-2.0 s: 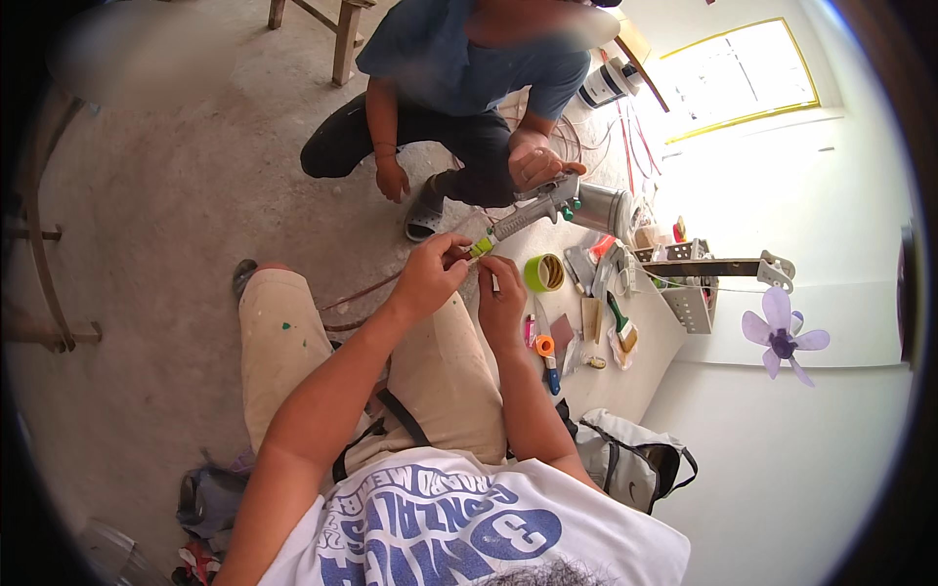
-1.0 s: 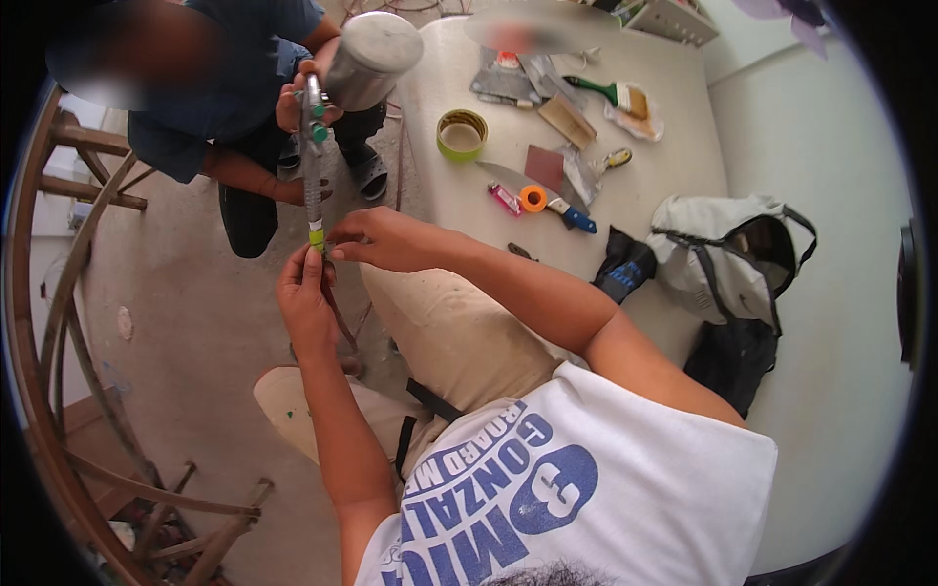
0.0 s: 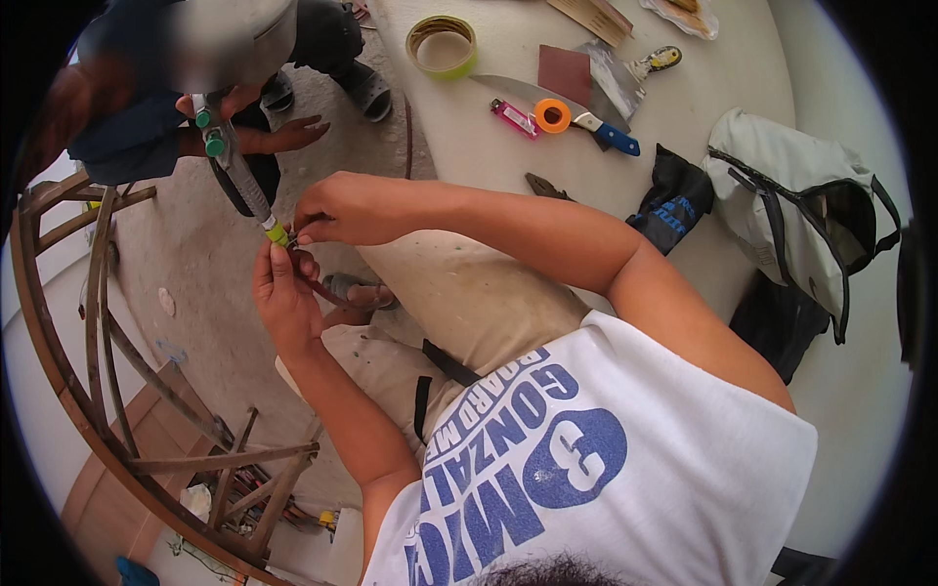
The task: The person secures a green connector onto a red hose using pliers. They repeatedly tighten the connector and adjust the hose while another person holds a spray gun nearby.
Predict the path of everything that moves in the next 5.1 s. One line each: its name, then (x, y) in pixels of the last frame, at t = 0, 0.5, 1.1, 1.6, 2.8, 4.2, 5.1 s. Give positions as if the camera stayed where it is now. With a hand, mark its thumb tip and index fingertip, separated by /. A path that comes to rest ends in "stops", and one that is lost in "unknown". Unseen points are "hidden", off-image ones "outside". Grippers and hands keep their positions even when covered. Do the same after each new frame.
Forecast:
black-handled pliers: (547, 188) (547, 188) (547, 188) (547, 188) (561, 204) (314, 220) (293, 233)
red air hose: (322, 290) (328, 298) (324, 297) (320, 296) (324, 298) (310, 317) (304, 322)
green hose connector: (277, 233) (275, 234) (274, 234) (278, 236) (275, 231) (242, 258) (235, 267)
left hand: (274, 249)/(285, 228) (271, 250)/(285, 228) (271, 249)/(281, 229) (275, 250)/(288, 230) (273, 245)/(286, 225) (236, 272)/(252, 257) (229, 283)/(245, 264)
right hand: (308, 241)/(306, 232) (301, 238)/(306, 238) (299, 231)/(301, 228) (295, 235)/(299, 240) (552, 211)/(551, 177) (366, 231)/(323, 227) (344, 239)/(299, 226)

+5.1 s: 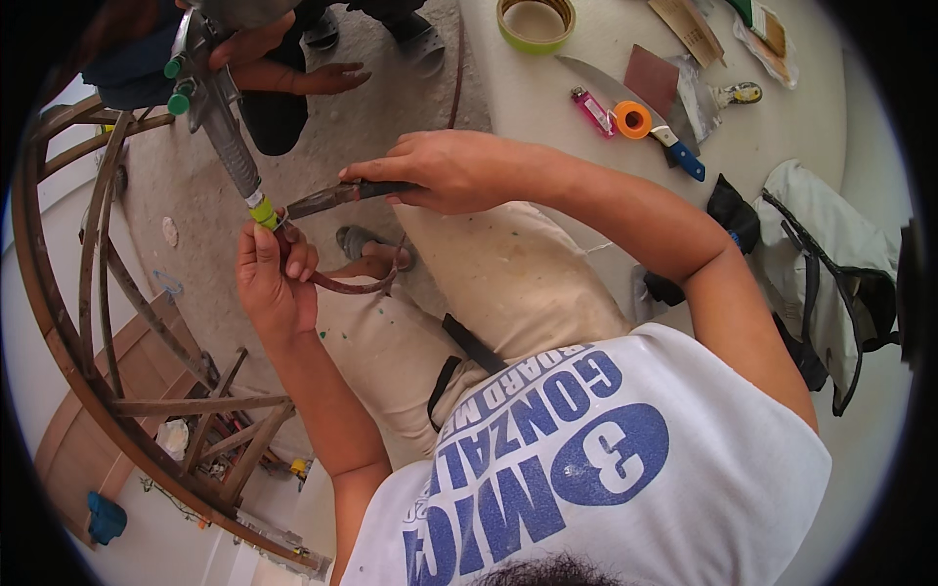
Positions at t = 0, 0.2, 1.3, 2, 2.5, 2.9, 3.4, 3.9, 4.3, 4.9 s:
black-handled pliers: (355, 190) (354, 188) (361, 167) (309, 175) (343, 166) (356, 199) (348, 207) (342, 213) (351, 208) (338, 205)
left hand: (255, 232)/(276, 211) (256, 231)/(274, 214) (255, 224)/(275, 216) (273, 223)/(286, 208) (262, 228)/(272, 209) stops
right hand: (397, 200)/(348, 178) (396, 198)/(350, 178) (363, 196)/(359, 191) (296, 208)/(296, 187) (370, 190)/(355, 167) (407, 215)/(363, 193) (400, 222)/(351, 202) (398, 223)/(352, 201) (402, 232)/(359, 198) (392, 225)/(349, 195)

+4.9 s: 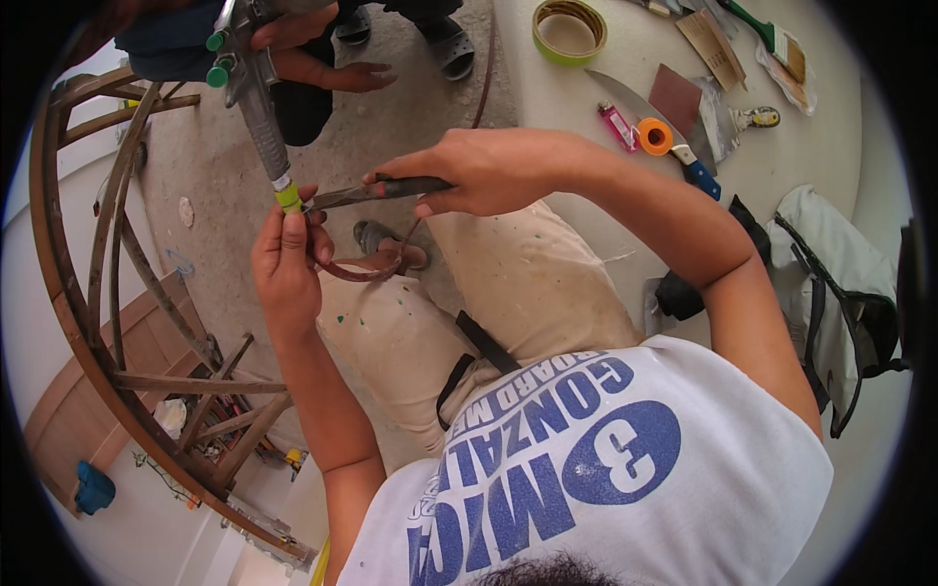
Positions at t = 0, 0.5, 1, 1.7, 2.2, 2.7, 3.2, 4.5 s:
black-handled pliers: (377, 189) (379, 186) (390, 206) (386, 199) (385, 203) (454, 197) (380, 148) (349, 139)
green hose connector: (287, 196) (291, 196) (285, 199) (291, 192) (296, 191) (311, 186) (320, 178) (312, 181)
left hand: (293, 213)/(308, 184) (293, 213)/(307, 181) (285, 217)/(305, 184) (289, 213)/(304, 200) (295, 213)/(308, 194) (306, 213)/(315, 194) (314, 199)/(318, 183) (304, 203)/(312, 190)
right hand: (423, 215)/(383, 183) (420, 207)/(387, 185) (403, 221)/(387, 212) (403, 216)/(389, 204) (414, 219)/(397, 204) (466, 211)/(453, 199) (379, 191)/(381, 170) (333, 186)/(334, 160)

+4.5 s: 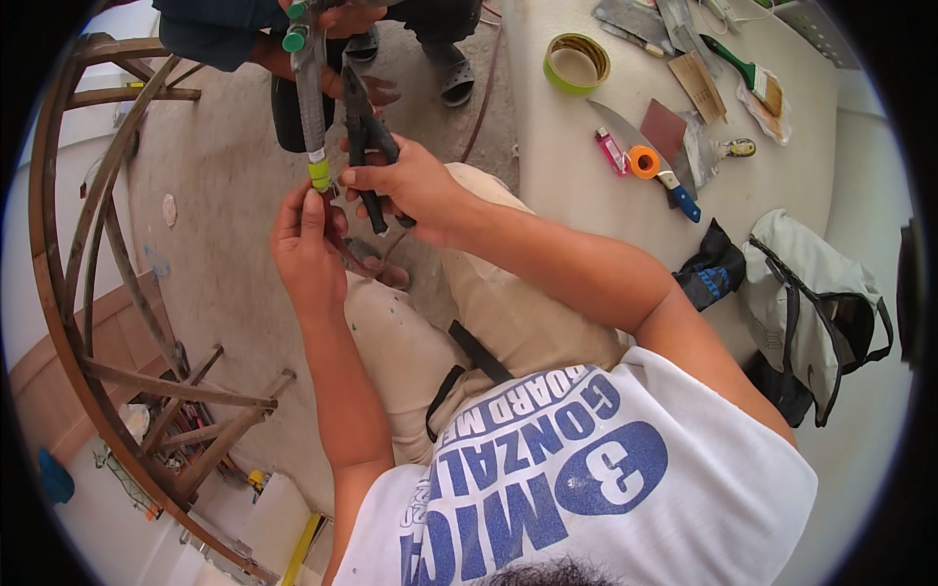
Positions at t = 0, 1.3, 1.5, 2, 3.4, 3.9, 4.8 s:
black-handled pliers: (363, 135) (363, 138) (369, 128) (375, 123) (373, 115) (372, 114) (385, 164)
red air hose: (356, 264) (364, 265) (366, 262) (381, 272) (360, 246) (368, 257) (349, 256)
green hose connector: (319, 173) (313, 162) (321, 163) (325, 164) (332, 159) (327, 153) (301, 171)
left hand: (309, 193)/(317, 182) (301, 183)/(309, 171) (317, 189)/(319, 177) (324, 184)/(328, 179) (326, 182)/(339, 172) (318, 175)/(334, 172) (293, 189)/(306, 189)
right hand: (342, 178)/(344, 155) (340, 161)/(339, 143) (342, 156)/(346, 135) (347, 162)/(354, 140) (339, 172)/(356, 142) (339, 166)/(354, 144) (420, 180)/(379, 140)

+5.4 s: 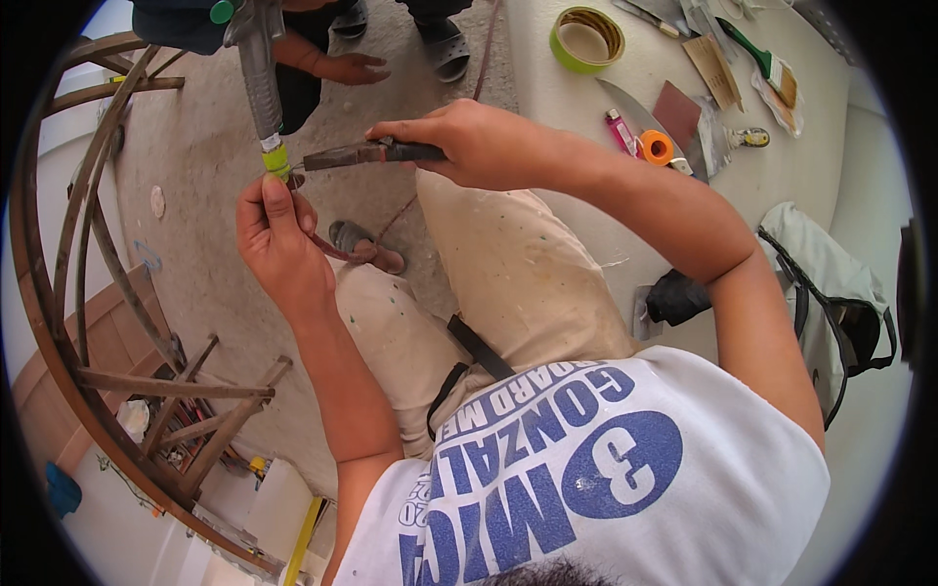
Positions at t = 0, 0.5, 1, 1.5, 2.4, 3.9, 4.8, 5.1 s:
black-handled pliers: (372, 152) (377, 188) (362, 151) (355, 163) (383, 160) (374, 199) (366, 162) (363, 164)
red air hose: (334, 252) (325, 249) (337, 252) (332, 249) (332, 251) (329, 231) (334, 256) (334, 255)
left hand: (269, 183)/(282, 182) (255, 189)/(270, 186) (266, 179)/(276, 160) (261, 186)/(272, 163) (260, 187)/(274, 170) (264, 177)/(274, 157) (270, 174)/(277, 176) (266, 174)/(276, 178)
right hand: (413, 164)/(368, 136) (408, 211)/(382, 211) (414, 159)/(360, 127) (401, 178)/(353, 141) (424, 185)/(383, 135) (397, 219)/(403, 266) (420, 175)/(375, 131) (423, 178)/(378, 132)

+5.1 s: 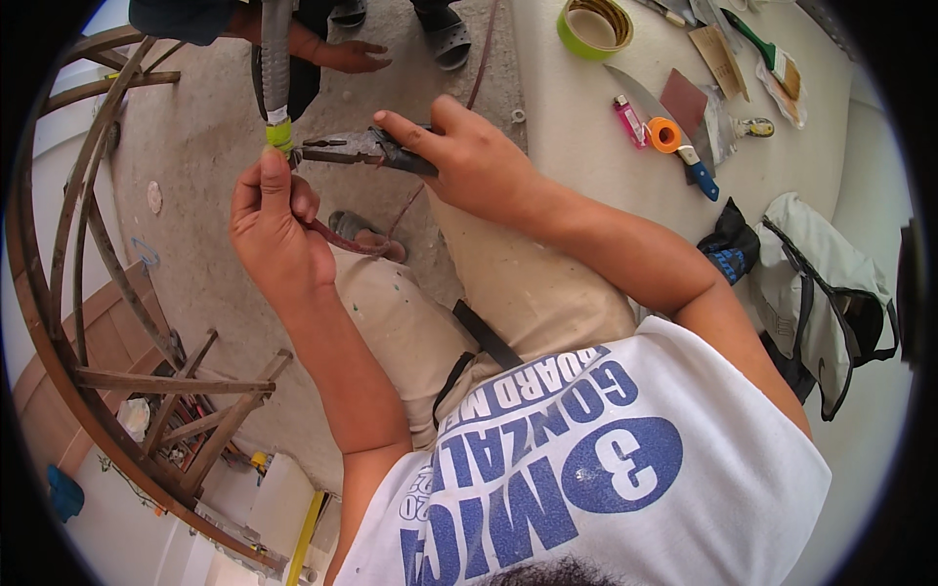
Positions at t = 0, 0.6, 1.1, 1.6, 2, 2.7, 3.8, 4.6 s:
black-handled pliers: (366, 148) (380, 168) (376, 193) (401, 155) (385, 156) (386, 142) (374, 125) (380, 141)
red air hose: (337, 240) (330, 229) (324, 236) (347, 248) (349, 254) (339, 257) (350, 250) (362, 235)
green hose connector: (278, 135) (279, 137) (281, 147) (295, 133) (302, 133) (292, 132) (286, 137) (281, 141)
left hand: (267, 157)/(277, 162) (261, 161)/(278, 163) (261, 169)/(278, 159) (276, 163)/(292, 155) (283, 161)/(299, 158) (277, 158)/(289, 160) (279, 158)/(308, 144) (291, 145)/(291, 137)
right hand: (428, 163)/(383, 114) (411, 196)/(436, 201) (397, 221)/(392, 234) (445, 184)/(415, 116) (446, 176)/(404, 120) (450, 154)/(399, 110) (459, 114)/(388, 86) (463, 140)/(407, 106)

